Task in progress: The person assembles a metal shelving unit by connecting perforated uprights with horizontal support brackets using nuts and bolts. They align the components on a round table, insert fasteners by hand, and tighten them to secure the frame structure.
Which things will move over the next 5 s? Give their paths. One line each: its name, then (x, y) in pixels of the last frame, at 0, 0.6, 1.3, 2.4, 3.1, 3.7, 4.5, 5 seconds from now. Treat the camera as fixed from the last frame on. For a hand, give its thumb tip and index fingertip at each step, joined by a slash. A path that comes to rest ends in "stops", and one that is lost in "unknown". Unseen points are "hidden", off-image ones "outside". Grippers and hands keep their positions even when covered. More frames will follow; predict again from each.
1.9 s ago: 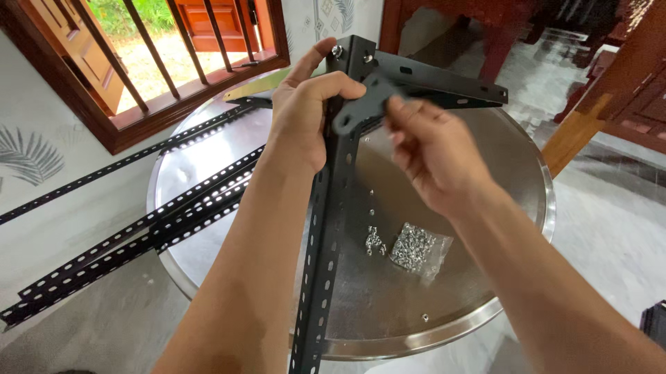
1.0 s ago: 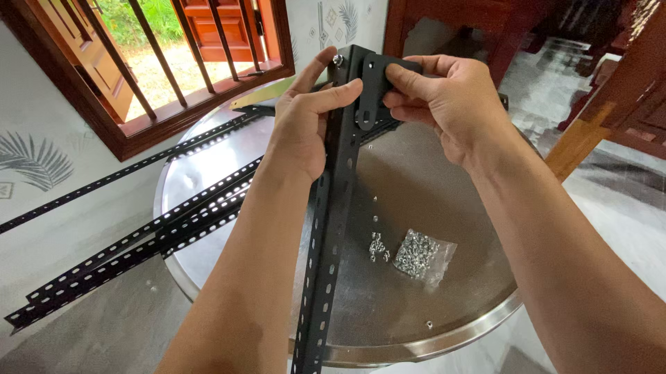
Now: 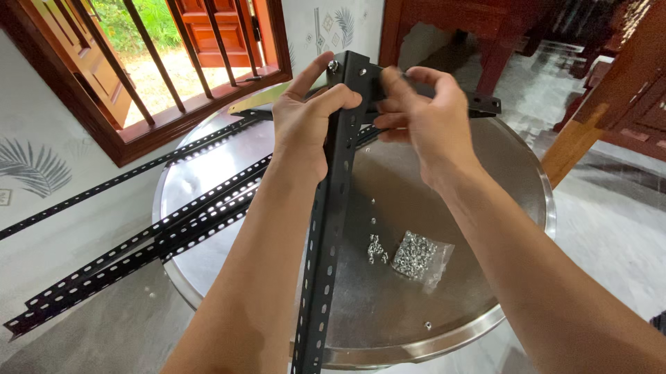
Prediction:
black perforated metal shelf frame: (337, 172) (333, 169) (325, 169) (326, 161) (347, 168) (348, 175) stops
black L-shaped corner plate: (363, 84) (358, 81) (349, 85) (348, 87) (373, 84) (368, 87) stops
left hand: (353, 101)/(333, 56) (343, 95)/(323, 50) (333, 97)/(314, 53) (333, 102)/(313, 58) (360, 99)/(339, 49) (360, 106)/(339, 58) (362, 105)/(346, 59) (362, 112)/(346, 64)
right hand: (393, 75)/(411, 76) (397, 114)/(397, 103) (380, 274)/(384, 265) (373, 261)/(376, 260) (390, 71)/(389, 59) (374, 77)/(373, 63) (372, 78)/(381, 73) (375, 79)/(374, 68)

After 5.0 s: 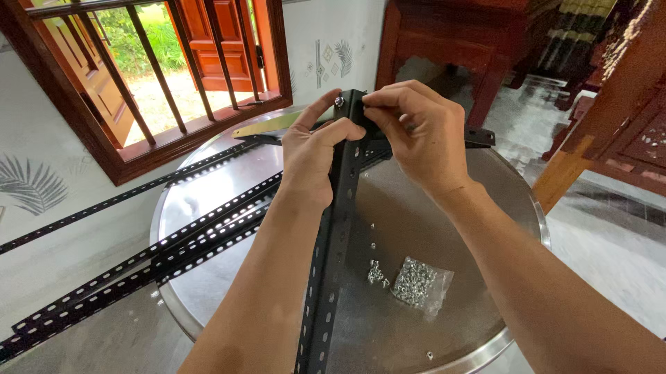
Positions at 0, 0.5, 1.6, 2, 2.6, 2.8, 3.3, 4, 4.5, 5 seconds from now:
left hand: (357, 137)/(341, 95) (357, 133)/(341, 89) (349, 129)/(337, 92) (352, 131)/(335, 93) (356, 131)/(336, 86) (354, 130)/(336, 86) (358, 133)/(338, 86) (353, 133)/(335, 90) (356, 132)/(336, 87) (351, 135)/(328, 87)
right hand: (369, 109)/(367, 99) (367, 108)/(369, 100) (372, 108)/(375, 104) (379, 103)/(381, 129) (362, 104)/(369, 100) (360, 111)/(369, 94) (359, 101)/(370, 99) (354, 103)/(367, 103) (387, 98)/(397, 110) (402, 109)/(390, 121)

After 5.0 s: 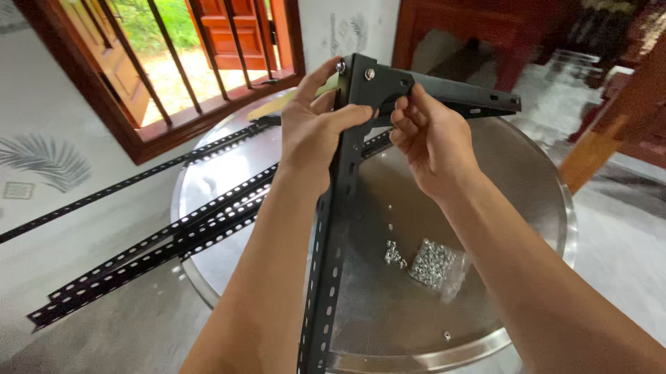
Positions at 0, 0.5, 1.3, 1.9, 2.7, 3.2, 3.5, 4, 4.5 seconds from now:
black L-shaped corner plate: (378, 89) (371, 89) (383, 84) (371, 84) (362, 87) (365, 90) (377, 88) stops
small silver nut: (369, 74) (363, 73) (375, 73) (362, 73) (354, 78) (357, 79) (370, 78) stops
short silver bolt: hidden hidden hidden hidden hidden hidden (366, 173) (364, 152) (361, 124)
left hand: (365, 113)/(341, 60) (363, 110)/(326, 65) (388, 97)/(329, 45) (373, 97)/(342, 38) (367, 102)/(343, 44) (372, 103)/(344, 43) (382, 105)/(360, 45) (377, 100)/(358, 42) (379, 95)/(360, 49)
right hand: (421, 85)/(407, 98) (414, 82)/(398, 94) (427, 82)/(404, 90) (431, 201)/(422, 205) (408, 280)/(408, 269) (403, 264)/(408, 266) (380, 174)/(371, 178) (370, 122)/(353, 140) (380, 119)/(359, 133)

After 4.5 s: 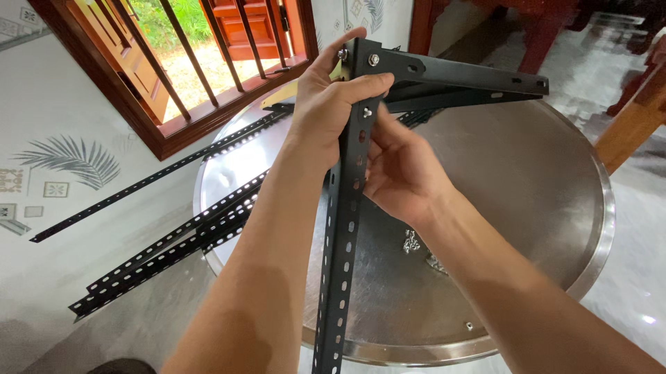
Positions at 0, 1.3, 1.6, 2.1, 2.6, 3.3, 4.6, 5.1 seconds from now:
black perforated metal shelf frame: (353, 159) (361, 160) (365, 161) (364, 164) (364, 166) (362, 169) stops
black L-shaped corner plate: (382, 71) (395, 75) (398, 75) (393, 82) stops
small silver nut: (374, 59) (389, 59) (392, 59) (386, 67) stops
short silver bolt: (367, 112) (381, 112) (383, 112) (380, 119) stops
left hand: (386, 81)/(366, 30) (371, 118)/(369, 86) (372, 117)/(377, 99) (367, 126)/(366, 100) (364, 125)/(354, 99) (363, 122)/(365, 99) (360, 118)/(368, 103) (360, 120)/(368, 105)
right hand: (387, 106)/(365, 122) (393, 108)/(384, 111) (419, 145)/(417, 153) (408, 249)/(410, 244) (409, 231)/(412, 232) (379, 127)/(382, 113) (371, 129)/(388, 114) (372, 122)/(387, 127)

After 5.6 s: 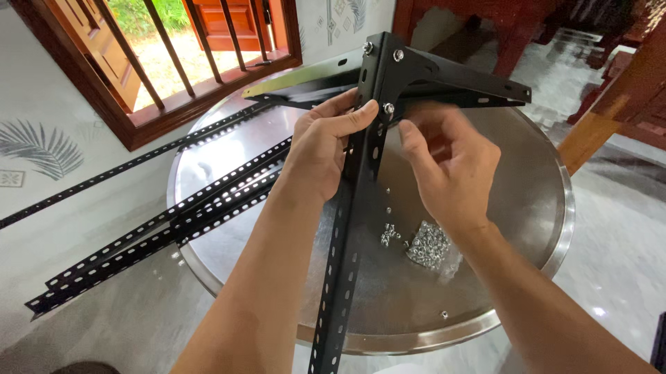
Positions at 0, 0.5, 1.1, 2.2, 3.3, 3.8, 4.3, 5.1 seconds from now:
black perforated metal shelf frame: (366, 155) (364, 154) (363, 154) (354, 156) (345, 150) (353, 140) (354, 139) (348, 142)
black L-shaped corner plate: (402, 72) (400, 71) (399, 71) (387, 69) (364, 70) (380, 64) (381, 63) (370, 65)
small silver nut: (398, 55) (395, 54) (395, 54) (382, 53) (355, 55) (371, 48) (373, 48) (363, 51)
short silver bolt: (387, 108) (384, 106) (384, 105) hidden (347, 107) (362, 99) (364, 98) (356, 103)
small silver nut: (389, 108) (385, 106) (385, 106) hidden (348, 108) (362, 101) (364, 100) (356, 104)
left hand: (372, 105)/(374, 91) (370, 101)/(374, 87) (369, 102)/(373, 89) (354, 104)/(355, 89) (342, 97)/(326, 92) (422, 94)/(414, 98) (409, 66)/(402, 65) (398, 68)/(390, 70)
right hand: (402, 124)/(408, 121) (398, 124)/(406, 127) (382, 113)/(395, 116) (384, 102)/(391, 101) (414, 55)/(399, 68) (427, 56)/(403, 76) (425, 54)/(413, 69) (396, 225)/(396, 223)

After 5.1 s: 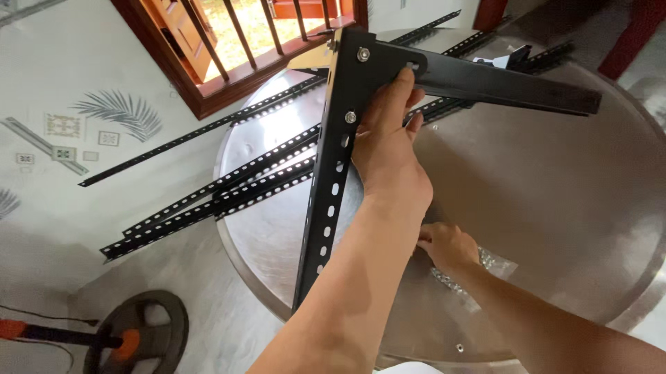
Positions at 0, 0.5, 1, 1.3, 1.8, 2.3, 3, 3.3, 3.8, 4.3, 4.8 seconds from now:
black perforated metal shelf frame: (335, 161) (327, 154) (343, 150) (341, 157) (337, 161) (330, 160) (323, 163) (326, 162) (317, 171) (328, 162) (330, 155)
black L-shaped corner plate: (371, 72) (361, 71) (385, 64) (383, 68) (377, 72) (370, 72) (360, 76) (364, 76) (351, 83) (364, 77) (368, 68)
small silver nut: (363, 54) (350, 55) (376, 46) (374, 49) (368, 53) (360, 53) (350, 60) (355, 58) (341, 66) (354, 58) (359, 48)
short silver bolt: (351, 116) (340, 113) (360, 107) (358, 111) (353, 114) (347, 113) (338, 117) (342, 115) (330, 125) (341, 119) (346, 109)
small silver nut: (351, 117) (340, 115) (360, 109) (358, 113) (353, 117) (347, 115) (338, 120) (342, 118) (330, 128) (341, 121) (346, 111)
short silver bolt: hidden (429, 221) (434, 95) hidden hidden hidden hidden hidden hidden hidden hidden
left hand: (406, 77)/(398, 78) (395, 75)/(385, 79) (419, 75)/(409, 79) (416, 73)/(403, 92) (413, 66)/(407, 73) (409, 69)/(400, 81) (400, 62)/(392, 78) (405, 68)/(393, 71) (395, 74)/(384, 78) (405, 71)/(398, 76) (400, 56)/(396, 90)
right hand: (417, 243)/(419, 239) (432, 220)/(434, 216) (447, 101)/(430, 105) (433, 90)/(422, 98) (425, 81)/(422, 93) (420, 86)/(416, 110) (434, 99)/(420, 91) (454, 145)/(439, 131) (420, 232)/(416, 224) (439, 158)/(430, 146) (431, 84)/(413, 96)

